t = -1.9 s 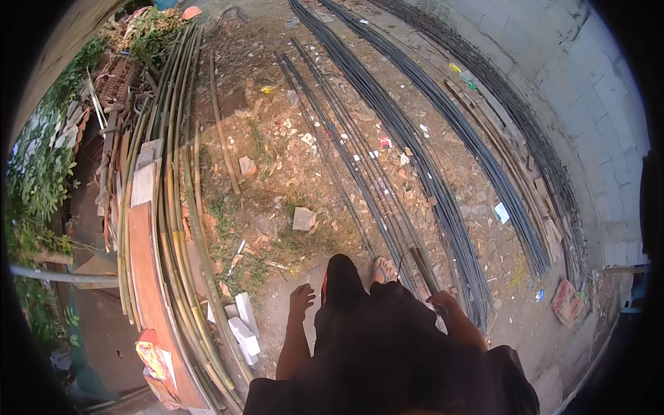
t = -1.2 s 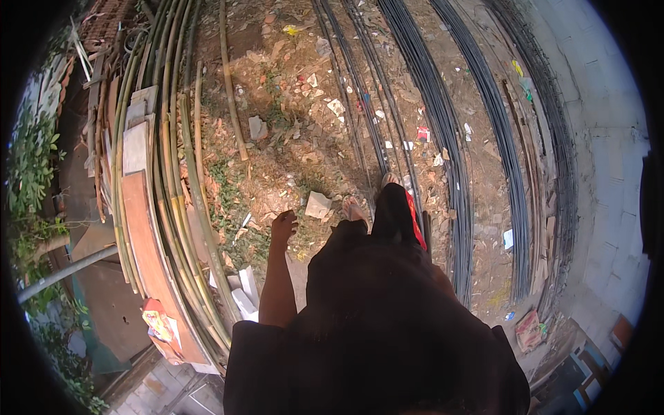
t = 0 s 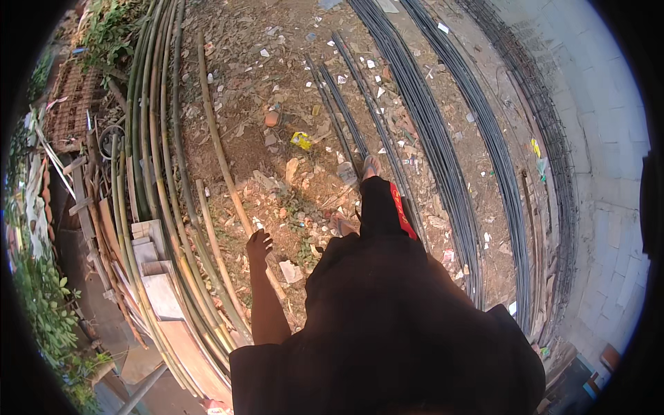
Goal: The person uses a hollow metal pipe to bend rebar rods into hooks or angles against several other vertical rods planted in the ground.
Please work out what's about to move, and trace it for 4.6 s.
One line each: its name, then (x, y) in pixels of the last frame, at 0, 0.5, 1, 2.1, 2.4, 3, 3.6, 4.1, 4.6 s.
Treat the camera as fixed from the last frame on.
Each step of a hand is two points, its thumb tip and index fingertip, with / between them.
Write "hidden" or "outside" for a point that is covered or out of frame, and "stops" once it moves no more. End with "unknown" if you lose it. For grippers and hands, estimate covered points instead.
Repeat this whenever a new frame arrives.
thick hollow metal bending pipe: (436, 213) (406, 140) (397, 72) (415, 6) (417, 0) (393, 3) (382, 8) (355, 14) (334, 19)
slim metal bending pipe: (441, 212) (411, 141) (401, 72) (419, 4) outside outside (384, 5) (357, 11) (334, 15)
left hand: (262, 230)/(264, 229) (298, 161)/(298, 165) (263, 91)/(264, 99) (314, 30)/(315, 37) (318, 39)/(319, 51) (326, 48)/(329, 56) (320, 46)/(320, 55) (320, 34)/(304, 39) (311, 25)/(298, 20)
right hand: (415, 253)/(414, 258) (410, 165)/(415, 172) (390, 88)/(394, 94) (421, 14)/(427, 14) (422, 7)/(429, 5) (408, 7)/(415, 6) (400, 10)/(405, 11) (376, 18)/(378, 16) (353, 24)/(355, 22)

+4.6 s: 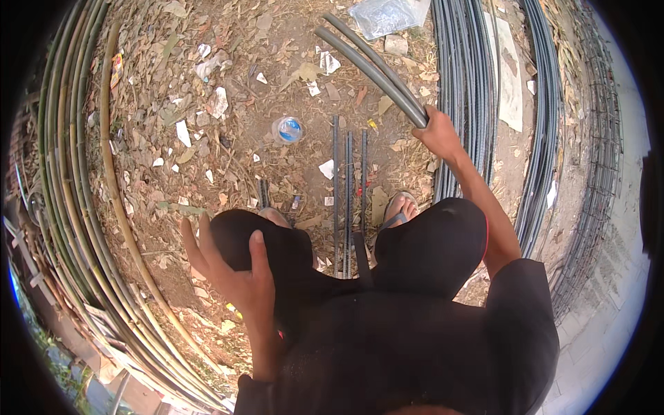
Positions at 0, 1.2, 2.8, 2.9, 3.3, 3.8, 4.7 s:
thick hollow metal bending pipe: (377, 77) (180, 126) (245, 175) (247, 169) (248, 152) (282, 55) (281, 51)
slim metal bending pipe: (383, 64) (415, 76) stops
left hand: (255, 234)/(200, 216) (114, 92)/(147, 100) (132, 158)/(198, 180) (138, 147)/(202, 171) (136, 127)/(200, 142) outside outside
right hand: (417, 131)/(424, 121) (389, 119)/(396, 112) (328, 171)/(334, 168) (330, 169)/(336, 167) (329, 169)/(337, 165) (329, 169)/(336, 167) (326, 171)/(330, 167)

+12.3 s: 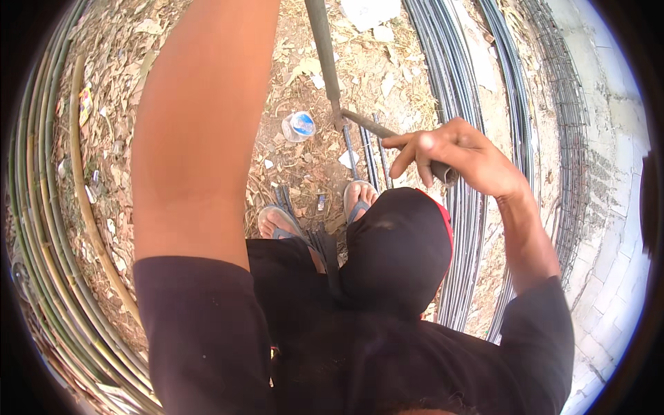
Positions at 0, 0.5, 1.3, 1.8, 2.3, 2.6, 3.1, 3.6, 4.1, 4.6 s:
thick hollow metal bending pipe: (321, 36) outside outside outside outside outside (312, 43) (238, 87) (395, 14) (393, 35)
slim metal bending pipe: (394, 138) (375, 137) (372, 125) (370, 151) (501, 84) (558, 139) (546, 179) (436, 90) (475, 114) (477, 107)
right hand: (421, 133)/(430, 184) (367, 181)/(372, 188) (370, 202)/(381, 211) (369, 220)/(381, 225) (488, 155)/(488, 182) (537, 195)/(539, 213) (521, 222)/(519, 239) (429, 99)/(436, 101) (454, 149)/(455, 161) (453, 116)/(455, 131)

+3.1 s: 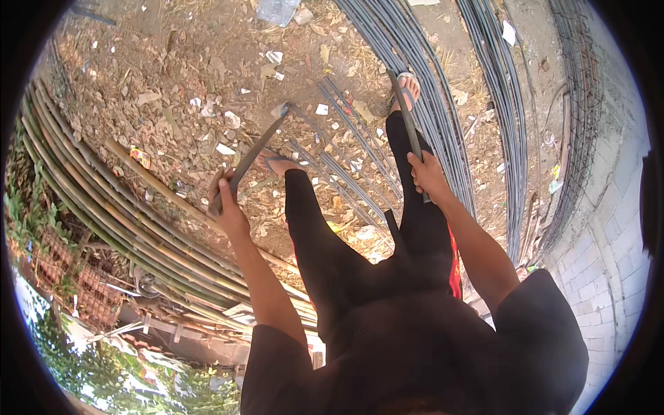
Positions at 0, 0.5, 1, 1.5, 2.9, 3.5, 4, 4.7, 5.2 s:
thick hollow metal bending pipe: (250, 158) (240, 160) (258, 166) (269, 134) (257, 132) (256, 145) (251, 144) (251, 131) (250, 132)
slim metal bending pipe: (411, 133) (357, 44) (366, 85) (362, 85) (349, 62) (342, 48) stops
long steel rebar rod: (363, 144) (363, 144) (363, 144) (363, 144) (363, 144) (342, 116) (324, 98) stops
left hand: (221, 181)/(222, 171) (194, 196)/(208, 193) (218, 216)/(234, 225) (223, 153)/(241, 161) (213, 154)/(230, 161) (204, 181)/(219, 187) (205, 178)/(222, 185) (188, 182)/(215, 171) (188, 180)/(219, 172)
right hand: (410, 153)/(413, 163) (358, 47)/(365, 46) (365, 104)/(370, 110) (354, 87)/(362, 93) (352, 74)/(361, 72) (346, 123)/(352, 121) (329, 103)/(337, 99) stops

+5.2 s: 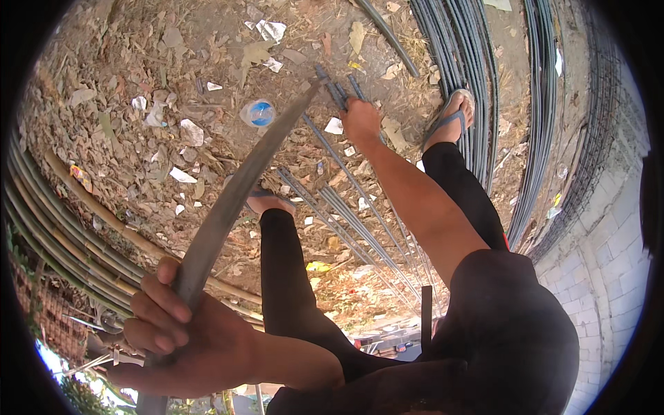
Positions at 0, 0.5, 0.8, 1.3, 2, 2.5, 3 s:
thick hollow metal bending pipe: (225, 210) (227, 209) (229, 212) (199, 187) (248, 158) (256, 172) (186, 53)
long steel rebar rod: (342, 108) (340, 108) (340, 110) (333, 108) (331, 108) stops
left hand: (113, 369)/(173, 354) (122, 402)/(182, 380) (120, 376)/(183, 371) unknown
right hand: (342, 114)/(350, 110) (341, 117)/(349, 112) (339, 118)/(346, 115) (340, 119)/(340, 118) stops

